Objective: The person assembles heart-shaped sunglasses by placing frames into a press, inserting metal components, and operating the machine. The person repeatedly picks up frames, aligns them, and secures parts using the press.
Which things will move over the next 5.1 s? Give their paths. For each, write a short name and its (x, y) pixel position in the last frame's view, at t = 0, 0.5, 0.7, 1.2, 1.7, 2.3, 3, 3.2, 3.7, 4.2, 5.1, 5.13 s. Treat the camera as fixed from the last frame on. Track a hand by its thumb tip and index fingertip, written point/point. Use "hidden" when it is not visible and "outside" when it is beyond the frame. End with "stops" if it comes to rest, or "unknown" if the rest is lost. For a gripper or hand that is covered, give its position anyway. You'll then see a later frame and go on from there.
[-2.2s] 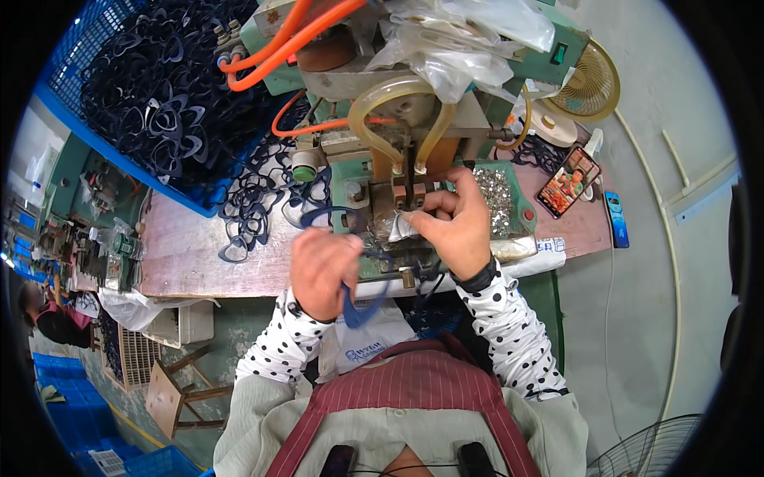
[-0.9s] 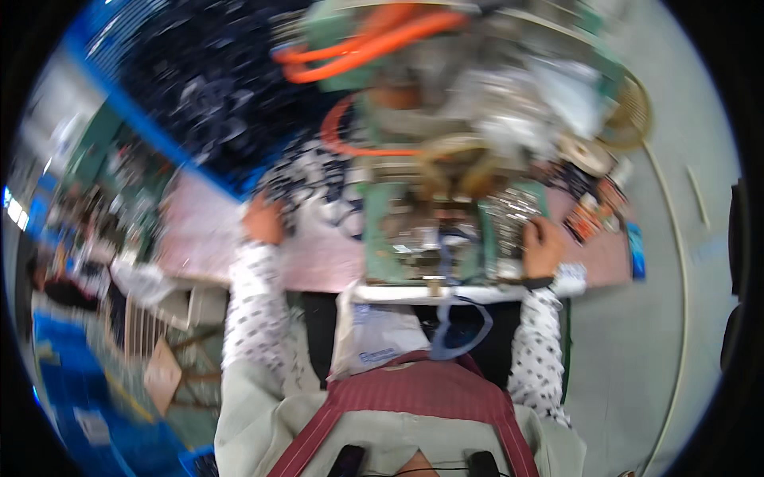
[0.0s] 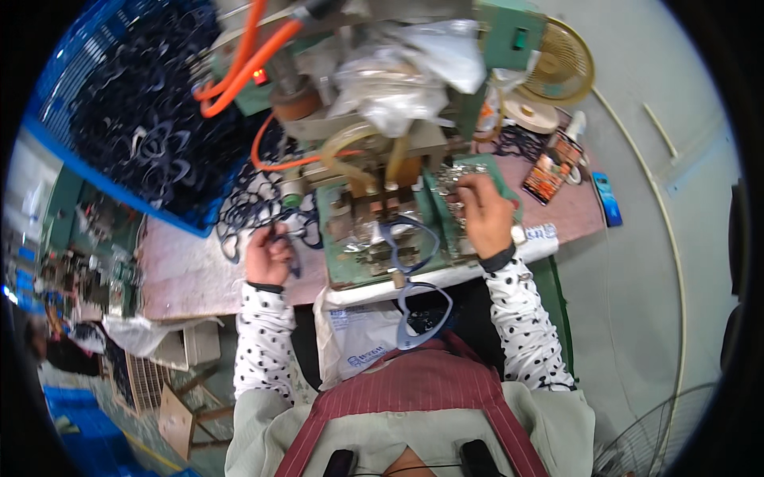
navy heart-shaped sunglasses frame: hidden (252, 181) (257, 173) (404, 289) (414, 282) (410, 282) (412, 280) (412, 280) (412, 280) (412, 280) hidden hidden
navy heart-shaped sunglasses frame: hidden (270, 216) (271, 211) (356, 296) (390, 311) (384, 288) (375, 257) (378, 261) (367, 276) (356, 280) (405, 282) (404, 282)
left hand: (262, 228)/(269, 225) (291, 209)/(298, 184) (291, 201)/(288, 179) (412, 296)/(433, 284) (422, 298)/(449, 287) (429, 294)/(440, 274) (362, 253)/(322, 238) (389, 260)/(378, 254) (376, 272)/(380, 258) (382, 300)/(383, 291) (426, 287)/(433, 263) (425, 288)/(434, 266)
right hand: (459, 189)/(460, 182) (405, 219)/(402, 209) (391, 214)/(409, 187) (411, 206)/(426, 178) (466, 197)/(477, 179) (474, 204)/(480, 192) (489, 193)/(491, 190) (487, 192)/(488, 188) (423, 216)/(417, 206) (388, 213)/(408, 174) (476, 205)/(483, 196) (477, 203)/(482, 195)

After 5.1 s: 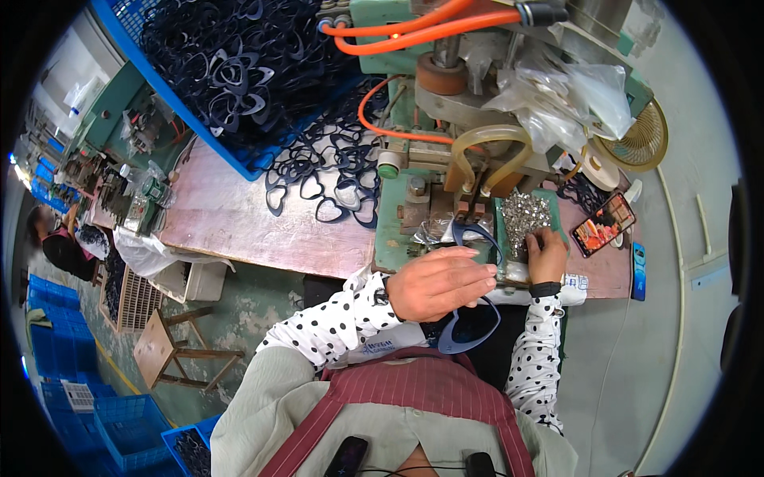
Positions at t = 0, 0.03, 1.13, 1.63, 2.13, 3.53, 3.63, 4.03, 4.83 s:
navy heart-shaped sunglasses frame: hidden hidden (330, 193) (455, 288) (466, 289) (465, 286) (465, 286) (465, 286) hidden
navy heart-shaped sunglasses frame: hidden hidden hidden hidden hidden (344, 204) (340, 209) (440, 279) (398, 218)
left hand: (472, 299)/(490, 280) (470, 301)/(489, 283) (330, 184)/(333, 177) (467, 301)/(485, 281) (462, 304)/(491, 297) (342, 226)/(345, 216) (337, 221)/(338, 213) (441, 280)/(458, 270) (425, 234)/(438, 211)
right hand: (527, 238)/(536, 231) (529, 236)/(536, 230) (519, 221)/(520, 212) (474, 228)/(488, 204) (510, 211)/(531, 190) (533, 232)/(533, 229) (530, 230)/(531, 224) (494, 232)/(496, 219) (462, 220)/(487, 195)

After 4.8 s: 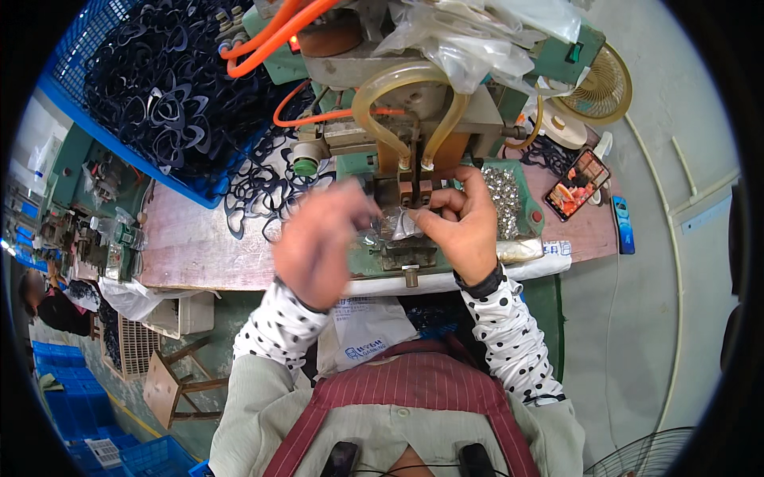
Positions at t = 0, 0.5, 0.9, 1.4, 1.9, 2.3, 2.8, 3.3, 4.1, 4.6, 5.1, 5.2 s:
navy heart-shaped sunglasses frame: (334, 227) (428, 286) (426, 285) (430, 284) (430, 284) (430, 284) hidden hidden hidden hidden hidden hidden
navy heart-shaped sunglasses frame: hidden hidden hidden hidden (287, 214) (373, 254) (427, 303) (287, 160) (428, 284) (434, 284) stops
navy heart-shaped sunglasses frame: hidden hidden hidden hidden hidden hidden hidden hidden hidden hidden (283, 210) (266, 222)
left hand: (368, 237)/(379, 210) (443, 303)/(462, 283) (443, 296)/(462, 278) (348, 238)/(350, 221) (286, 222)/(283, 214) (367, 259)/(388, 241) (426, 310)/(449, 299) (308, 179)/(326, 159) (432, 284)/(457, 275) (301, 215)/(296, 202) (290, 227)/(270, 227) (274, 226)/(262, 227)
right hand: (415, 212)/(440, 179) (462, 195)/(482, 164) (504, 222)/(515, 207) (511, 208)/(512, 203) (508, 205)/(510, 202) (476, 208)/(475, 199) (417, 213)/(437, 184) (419, 211)/(445, 178) (498, 220)/(506, 210) (502, 206)/(504, 205) (501, 206)/(504, 202) (500, 204)/(503, 199)

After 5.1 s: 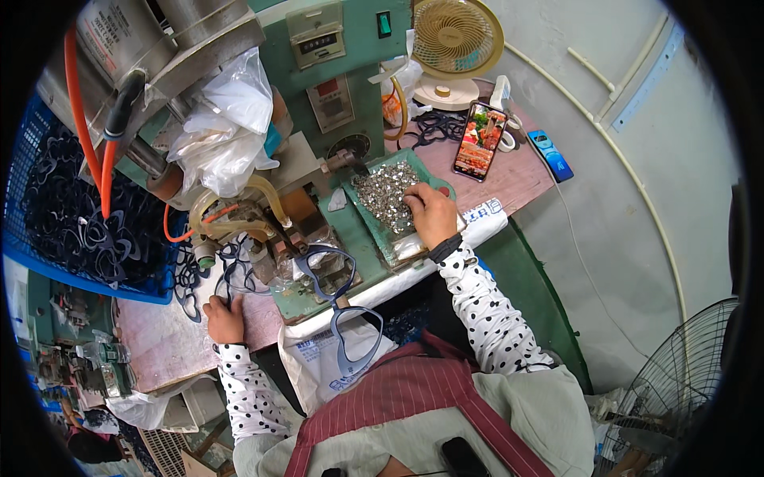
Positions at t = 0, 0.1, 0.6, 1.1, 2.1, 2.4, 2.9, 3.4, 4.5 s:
navy heart-shaped sunglasses frame: (226, 284) (215, 300) (327, 312) (340, 327) (336, 305) (336, 305) (336, 305) (336, 305) hidden
navy heart-shaped sunglasses frame: hidden hidden hidden hidden hidden hidden (207, 297) (333, 312) (354, 302)
left hand: (237, 296)/(221, 303) (223, 301)/(214, 306) (351, 313)/(341, 288) (359, 330)/(370, 311) (241, 267)/(233, 264) (241, 253)/(229, 250) (217, 289)/(208, 271) (351, 313)/(353, 294) (355, 314)/(361, 301)
right hand: (407, 197)/(408, 192) (404, 196)/(404, 190) (330, 246)/(324, 223) (322, 234)/(329, 195) (400, 200)/(404, 199) (410, 192)/(413, 188) (381, 203)/(377, 197) (319, 246)/(325, 212) (412, 197)/(414, 193)

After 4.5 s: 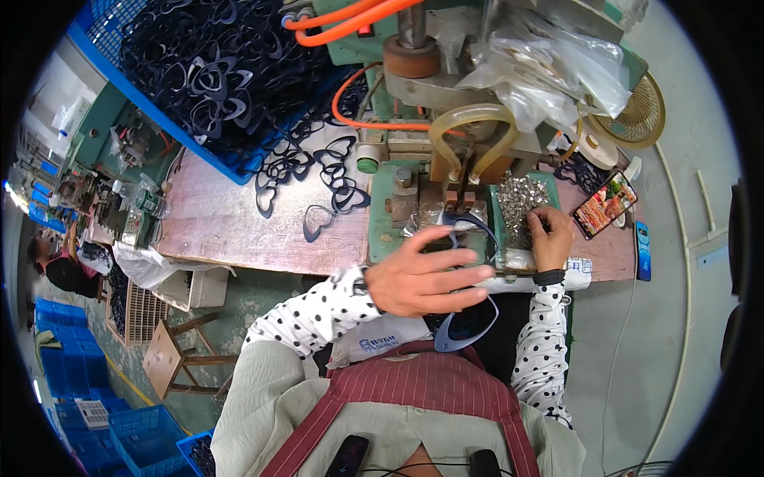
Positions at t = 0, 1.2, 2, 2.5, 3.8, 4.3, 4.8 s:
navy heart-shaped sunglasses frame: (333, 212) (448, 281) (460, 281) (462, 283) (459, 278) hidden hidden
navy heart-shaped sunglasses frame: (335, 167) (335, 167) (335, 167) (335, 167) (410, 257) (454, 293) (406, 235)
left hand: (453, 293)/(473, 285) (447, 282)/(465, 273) (459, 290)/(483, 284) (460, 296)/(485, 283) (429, 264)/(438, 246) (461, 302)/(474, 277) (427, 250)/(433, 235)
right hand: (531, 217)/(535, 214) (476, 221)/(478, 206) (518, 201)/(533, 180) (528, 224)/(533, 217) (514, 199)/(513, 194) (456, 212)/(471, 184) (452, 208)/(480, 178)

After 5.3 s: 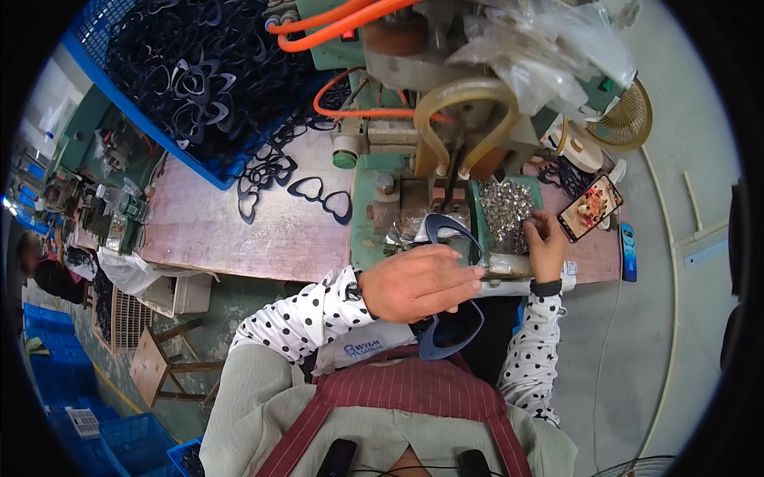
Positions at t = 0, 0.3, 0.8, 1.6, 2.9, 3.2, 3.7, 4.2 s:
navy heart-shaped sunglasses frame: hidden hidden hidden hidden hidden hidden (239, 166) (297, 208)
bunch of navy sunglasses frames: hidden hidden (187, 78) (282, 159) (282, 205) stops
left hand: (453, 303)/(477, 281) (455, 306)/(478, 285) (208, 63)/(184, 54) (250, 123)/(227, 90) (259, 169)/(256, 155) (281, 242)/(261, 218) (244, 163)/(252, 155) (306, 209)/(314, 184)
right hand: (526, 226)/(534, 213) (512, 231)/(520, 224) (522, 225)/(527, 224) (522, 219)/(527, 221) (518, 215)/(523, 214) (522, 216)/(526, 215) (528, 214)/(530, 209) (478, 215)/(477, 203)

